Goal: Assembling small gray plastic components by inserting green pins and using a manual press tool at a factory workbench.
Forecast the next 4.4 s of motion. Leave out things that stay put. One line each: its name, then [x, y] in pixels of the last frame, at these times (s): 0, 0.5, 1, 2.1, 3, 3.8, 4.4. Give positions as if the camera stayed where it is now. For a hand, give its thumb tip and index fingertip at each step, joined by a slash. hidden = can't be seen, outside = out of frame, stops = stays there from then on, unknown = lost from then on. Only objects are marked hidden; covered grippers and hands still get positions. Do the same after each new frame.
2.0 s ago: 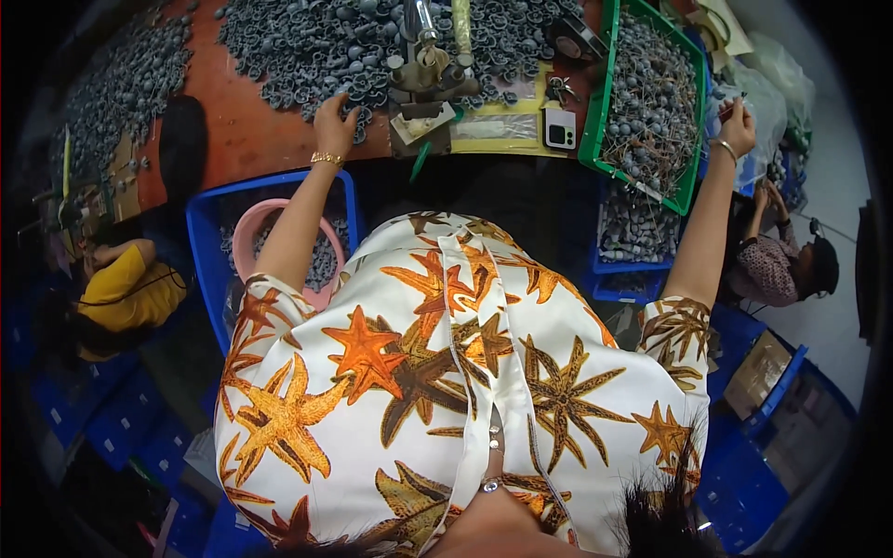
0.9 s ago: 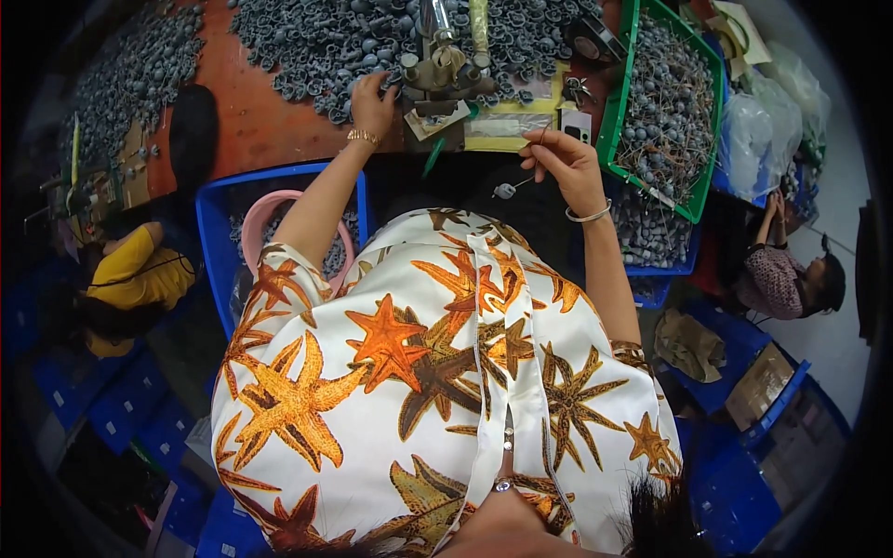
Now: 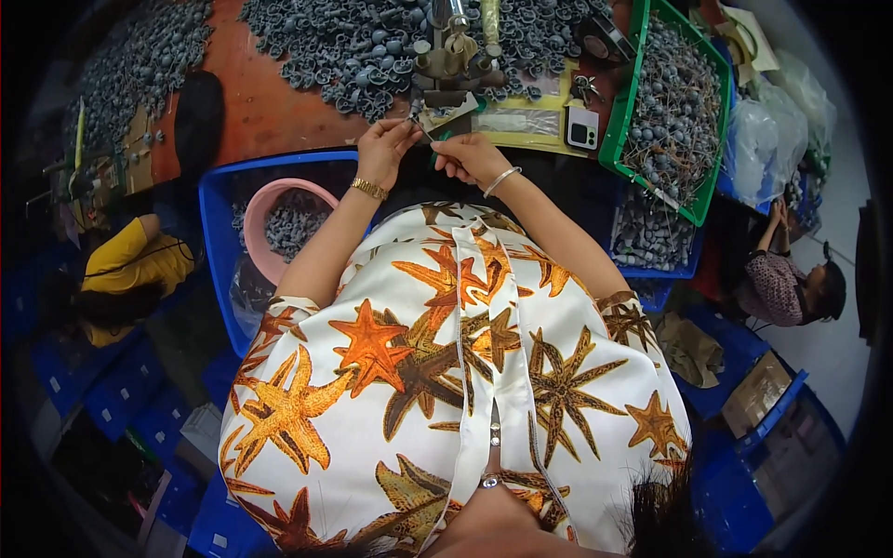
press lever with red knob: [490, 20] [490, 20] [490, 20] [490, 20] [487, 173] [490, 14] [490, 14]
gray plastic piece with wire: [434, 144] [453, 179] [440, 143] [439, 121] [432, 116] hidden hidden
small gray plastic cap: [414, 114] [416, 133] [433, 136] [436, 114] hidden hidden hidden
left hand: [407, 123]/[405, 121] [414, 136]/[412, 133] [422, 138]/[431, 130] [435, 115]/[427, 106] [431, 115]/[424, 106] [244, 123]/[249, 119] [326, 111]/[328, 108]
right hand: [439, 145]/[445, 165] [432, 136]/[433, 158] [445, 137]/[438, 148] [444, 119]/[446, 126] [485, 166]/[487, 154] [677, 104]/[680, 101] [681, 103]/[681, 97]

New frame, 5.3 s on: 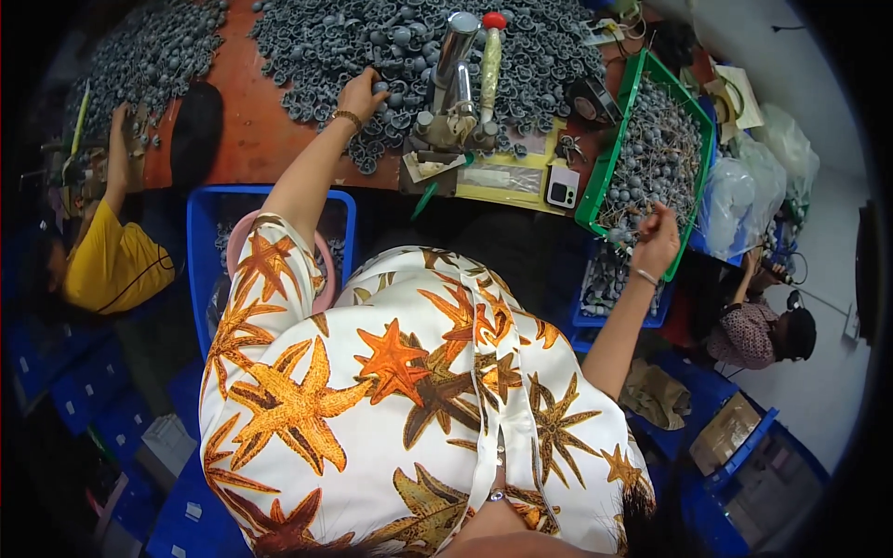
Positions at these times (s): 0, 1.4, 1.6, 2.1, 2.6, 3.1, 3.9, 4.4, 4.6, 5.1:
gray plastic piece with wire: [647, 218] [484, 219] [489, 237] [442, 185] [441, 194] [426, 191] [455, 181] [429, 169] [429, 167] [434, 164]
small gray plastic cap: hidden [386, 65] [388, 64] [405, 165] [413, 175] [417, 185] [456, 177] [426, 164] [427, 161] hidden
left hand: [387, 91]/[377, 75] [392, 72]/[388, 58] [392, 69]/[388, 63] [398, 166]/[403, 159] [407, 174]/[409, 169] [405, 172]/[415, 172] [382, 157]/[386, 155] [426, 166]/[422, 162] [425, 162]/[421, 157] [430, 164]/[433, 156]
right hand: [673, 211]/[660, 201] [488, 221]/[483, 229] [489, 216]/[480, 221] [446, 186]/[450, 185] [442, 193]/[450, 199] [436, 194]/[441, 202] [462, 171]/[460, 172] [436, 162]/[433, 164] [435, 169]/[442, 172] [511, 58]/[503, 51]

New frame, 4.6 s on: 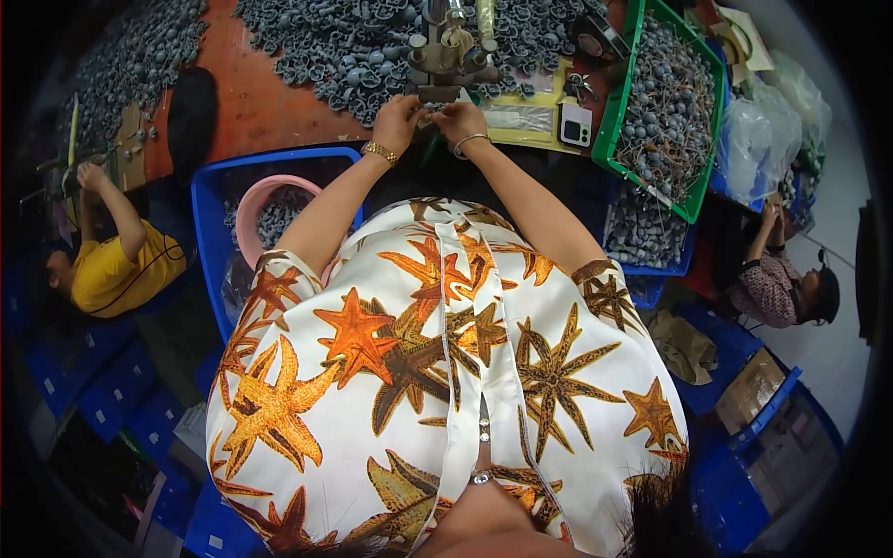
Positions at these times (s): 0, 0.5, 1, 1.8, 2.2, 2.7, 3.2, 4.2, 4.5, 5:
press lever with red knob: [486, 17] [493, 14] [510, 78] [480, 11] stops
gray plastic piece with wire: [430, 114] [434, 111] [424, 131] hidden hidden hidden hidden hidden hidden hidden
gray plastic piece with wire: hidden hidden hidden hidden [647, 92] [760, 156] [569, 130] [440, 143] [431, 160] [416, 135]
gray plastic dome cap: hidden hidden hidden hidden hidden [356, 38] [413, 98] hidden hidden hidden
small gray plastic cap: hidden hidden hidden hidden hidden hidden hidden hidden [366, 65] [394, 116]
left hand: [424, 111]/[420, 105] [429, 111]/[432, 103] [412, 120]/[409, 116] [300, 109]/[301, 105] [373, 50]/[364, 43] [365, 40]/[356, 34] [437, 114]/[424, 107] [373, 65]/[373, 53] [372, 60]/[365, 54] [391, 114]/[398, 97]
right hand: [436, 116]/[444, 119] outside [533, 107]/[548, 77] [647, 83]/[648, 88] [651, 88]/[649, 95] [775, 167]/[766, 157] [589, 119]/[581, 114] [448, 143]/[450, 161] [430, 135]/[434, 153] [422, 136]/[427, 151]

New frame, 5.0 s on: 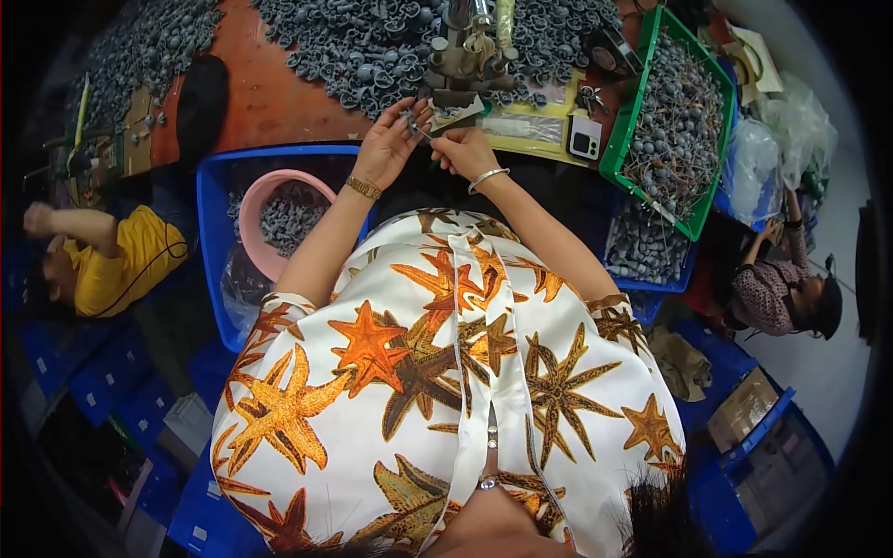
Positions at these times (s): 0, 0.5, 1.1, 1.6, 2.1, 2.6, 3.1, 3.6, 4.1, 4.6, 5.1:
press lever with red knob: [505, 21] [505, 21] [505, 21] [505, 21] [505, 21] [505, 21] [497, 183] [495, 16] stops
gray plastic piece with wire: [430, 139] [429, 139] [424, 139] [457, 170] [446, 153] [440, 121] [442, 135] [448, 161] hidden hidden hidden
gray plastic piece with wire: hidden hidden hidden hidden hidden hidden hidden hidden [704, 128] [803, 176] [737, 156]
small gray plastic cap: [409, 119] [413, 126] [414, 124] [458, 128] [438, 125] hidden hidden hidden hidden hidden hidden
left hand: [406, 116]/[414, 99] [408, 126]/[416, 107] [412, 127]/[421, 107] [397, 123]/[402, 112] [442, 126]/[436, 118] [441, 119]/[442, 112] [433, 114]/[433, 111] [419, 140]/[429, 148] [278, 85]/[281, 79] [400, 77]/[407, 63] [393, 67]/[399, 58]
right hand: [436, 141]/[440, 156] [436, 136]/[435, 151] [428, 138]/[427, 154] [459, 124]/[457, 128] [448, 118]/[451, 119] [491, 88]/[487, 90] [489, 167]/[502, 153] [657, 102]/[658, 99] [715, 138]/[716, 133] [806, 169]/[812, 174] [813, 178]/[811, 170]

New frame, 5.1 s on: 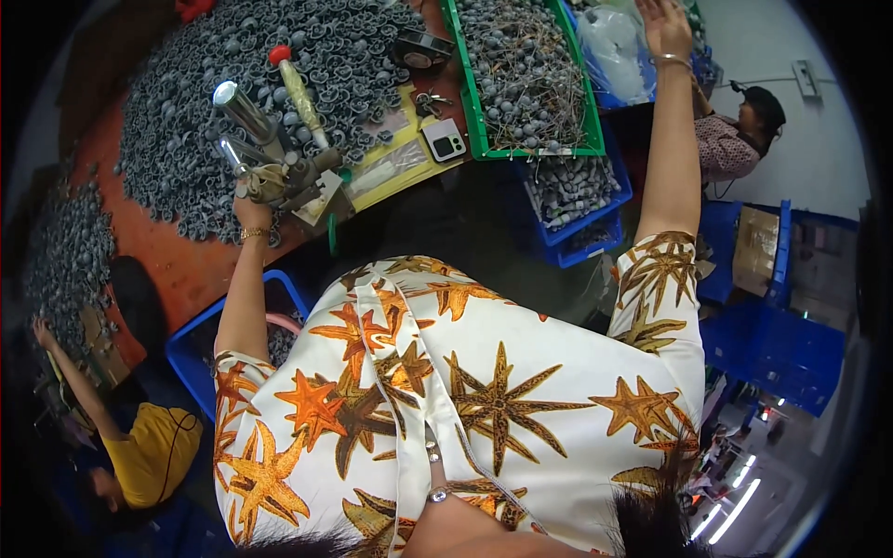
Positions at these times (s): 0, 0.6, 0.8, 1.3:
gray plastic piece with wire: [571, 52] [411, 157] [354, 211] [387, 211]
gray plastic dome cap: [243, 190] [297, 200] [305, 204] hidden
left hand: [258, 187]/[258, 177] [319, 204]/[308, 201] [318, 207]/[306, 202] [235, 187]/[230, 184]
right hand: [660, 10]/[652, 5] [509, 66]/[496, 71] [402, 174]/[394, 176] [390, 195]/[386, 195]

